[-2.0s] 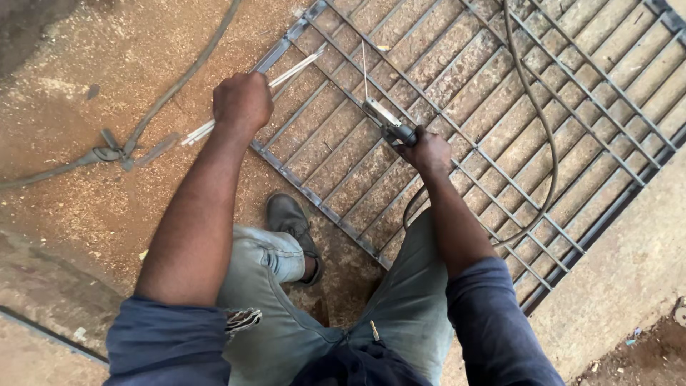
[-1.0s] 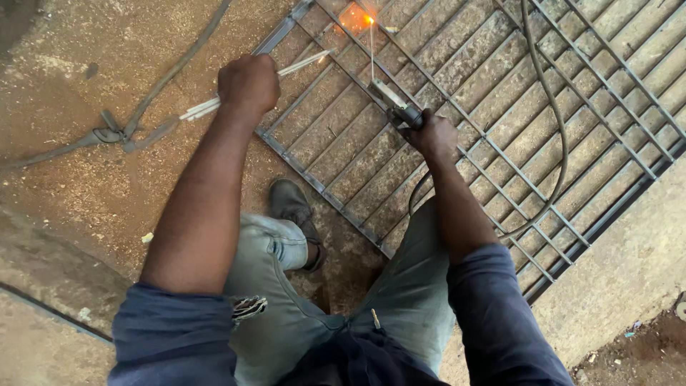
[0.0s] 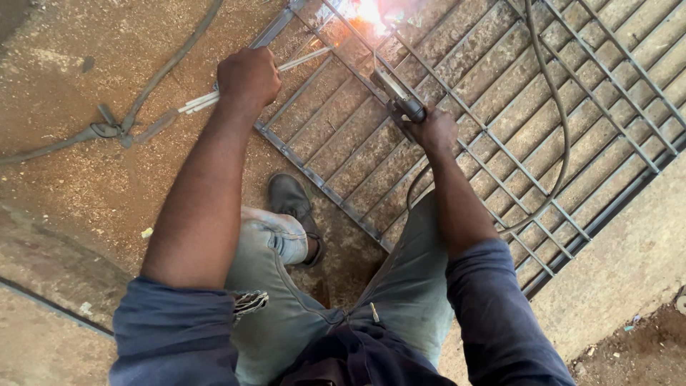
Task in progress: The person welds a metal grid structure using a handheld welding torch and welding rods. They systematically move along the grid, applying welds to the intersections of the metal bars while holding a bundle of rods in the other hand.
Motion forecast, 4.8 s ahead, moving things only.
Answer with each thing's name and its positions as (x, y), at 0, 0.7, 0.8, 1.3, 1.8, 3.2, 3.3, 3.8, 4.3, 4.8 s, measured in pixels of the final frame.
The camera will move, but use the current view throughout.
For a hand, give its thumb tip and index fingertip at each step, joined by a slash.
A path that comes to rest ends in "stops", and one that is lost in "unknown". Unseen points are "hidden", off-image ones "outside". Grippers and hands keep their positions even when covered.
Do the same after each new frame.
welding torch (electrode holder with rod): (400, 96) (400, 95) (401, 93) (387, 116) (388, 116) (389, 115) (389, 115) (388, 115) (365, 139) (367, 138)
left hand: (277, 72)/(274, 74) (272, 76)/(268, 75) (272, 76)/(267, 76) (269, 68)/(267, 61) (272, 73)/(265, 66) (270, 69)/(264, 62) (269, 73)/(265, 67) (266, 77)/(259, 73) (269, 66)/(263, 55) (263, 70)/(256, 57)
right hand: (391, 118)/(420, 109) (391, 116)/(421, 105) (391, 119)/(419, 109) (390, 136)/(409, 120) (390, 135)/(409, 119) (387, 133)/(407, 113) (388, 134)/(410, 116) (387, 133)/(409, 117) (382, 159)/(389, 136) (380, 153)/(387, 134)

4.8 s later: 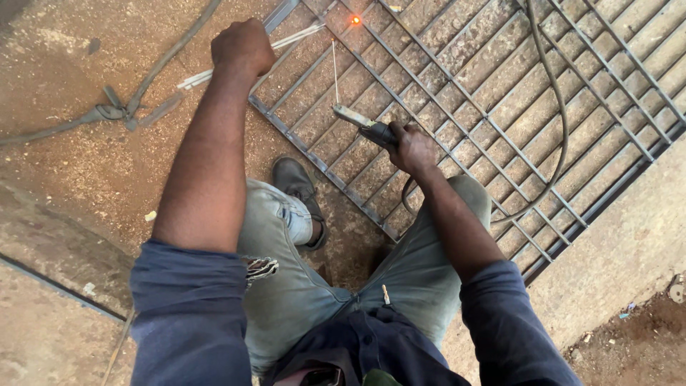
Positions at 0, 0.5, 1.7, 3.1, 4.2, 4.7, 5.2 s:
welding torch (electrode holder with rod): (369, 127) (369, 126) (371, 125) (428, 123) (429, 122) (429, 123) (423, 126)
bundle of white welding rods: (251, 56) (250, 58) (253, 58) (284, 51) stops
left hand: (269, 54)/(262, 41) (268, 45)/(263, 37) (273, 49)/(267, 33) (303, 48)/(296, 44) (310, 45)/(302, 39) (313, 47)/(301, 42) (310, 45)/(306, 37)
right hand: (382, 142)/(388, 122) (384, 137)/(388, 115) (381, 136)/(388, 112) (441, 142)/(448, 121) (441, 138)/(448, 113) (440, 138)/(447, 113) (439, 142)/(443, 119)

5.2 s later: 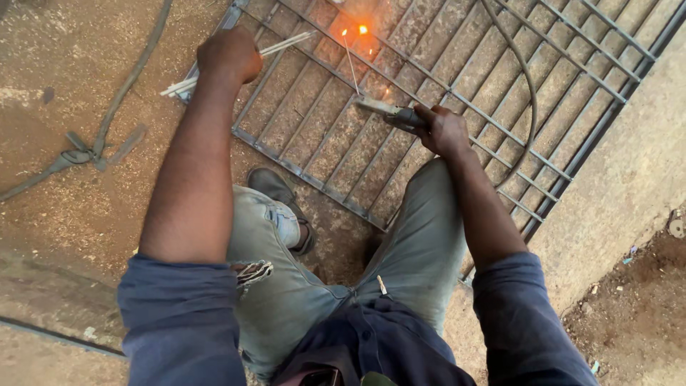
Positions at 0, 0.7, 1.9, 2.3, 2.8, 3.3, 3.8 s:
welding torch (electrode holder with rod): (393, 113) (399, 120) (396, 119) (397, 117) (380, 151) (376, 143) (375, 137)
bundle of white welding rods: (236, 64) (229, 66) (228, 66) (228, 67) (225, 63) (216, 79) (218, 84)
left hand: (260, 54)/(255, 48) (250, 57)/(247, 55) (253, 59)/(244, 55) (249, 59)/(241, 54) (245, 51)/(239, 45) (241, 73)/(243, 67) (246, 71)/(233, 74)
right hand: (412, 125)/(411, 101) (417, 129)/(416, 109) (420, 130)/(413, 104) (423, 129)/(412, 104) (401, 162)/(396, 142) (397, 152)/(391, 130) (393, 144)/(388, 124)

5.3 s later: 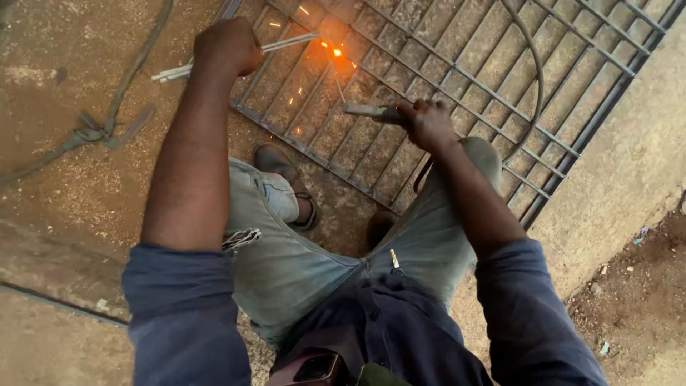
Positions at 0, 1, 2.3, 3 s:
welding torch (electrode holder with rod): (383, 113) (460, 128) stops
bundle of white welding rods: (234, 57) (261, 43) (267, 43) (270, 42)
left hand: (259, 52)/(265, 45) (288, 41)/(287, 34) (300, 37)/(296, 30) (300, 39)/(295, 33)
right hand: (398, 117)/(392, 99) (476, 142)/(479, 119) (478, 131)/(476, 115) (465, 135)/(478, 114)

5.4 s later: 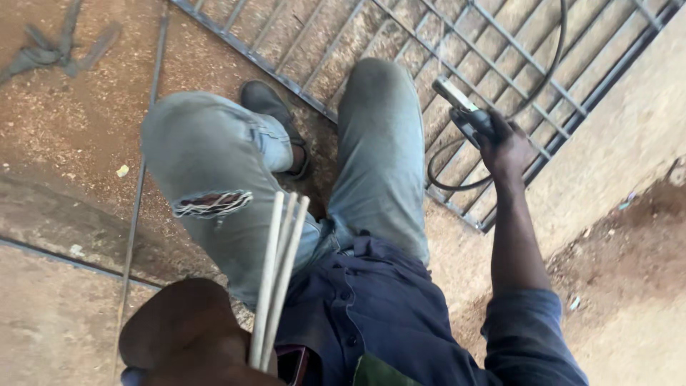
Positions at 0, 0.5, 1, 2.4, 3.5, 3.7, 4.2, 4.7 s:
welding torch (electrode holder with rod): (467, 110) (447, 107) (444, 104) (441, 100) (428, 129) (423, 130) (425, 125) (423, 123)
right hand: (474, 132)/(493, 107) (455, 130)/(469, 106) (453, 120)/(465, 100) (450, 113)/(461, 92) (439, 148)/(449, 126) (435, 150)/(444, 129) (436, 135)/(443, 118) (432, 142)/(445, 118)

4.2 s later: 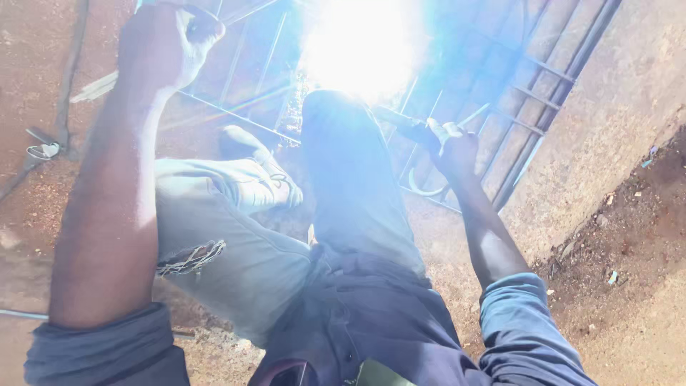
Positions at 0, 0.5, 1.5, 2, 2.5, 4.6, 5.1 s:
welding torch (electrode holder with rod): (412, 127) (410, 125) (412, 126) (445, 124) (472, 115) hidden (528, 148)
bundle of white welding rods: (177, 47) (179, 47) (184, 46) (205, 27) (287, 29) (166, 270) hidden
left hand: (220, 29)/(208, 31) (223, 29)/(214, 25) (226, 31)/(216, 33) (248, 16)/(243, 7) (302, 35)/(292, 27) (103, 252)/(113, 249) unknown
right hand: (425, 134)/(427, 116) (423, 141)/(430, 115) (426, 136)/(429, 115) (457, 140)/(464, 118) (480, 132)/(494, 107) unknown

